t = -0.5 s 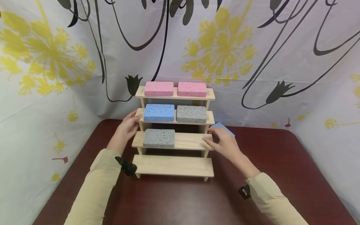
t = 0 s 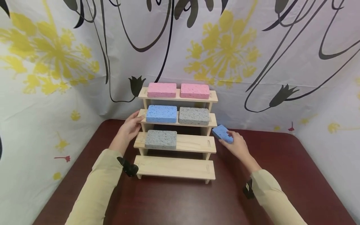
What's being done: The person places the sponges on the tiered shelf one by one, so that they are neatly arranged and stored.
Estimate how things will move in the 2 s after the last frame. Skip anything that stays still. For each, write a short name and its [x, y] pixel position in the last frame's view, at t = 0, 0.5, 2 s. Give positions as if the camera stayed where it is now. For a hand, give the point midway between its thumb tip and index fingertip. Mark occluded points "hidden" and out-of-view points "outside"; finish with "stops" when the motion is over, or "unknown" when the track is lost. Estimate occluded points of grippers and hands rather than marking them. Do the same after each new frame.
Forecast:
blue sponge: [223, 134] [222, 134] [231, 140]
right hand: [227, 135] [229, 137] [239, 141]

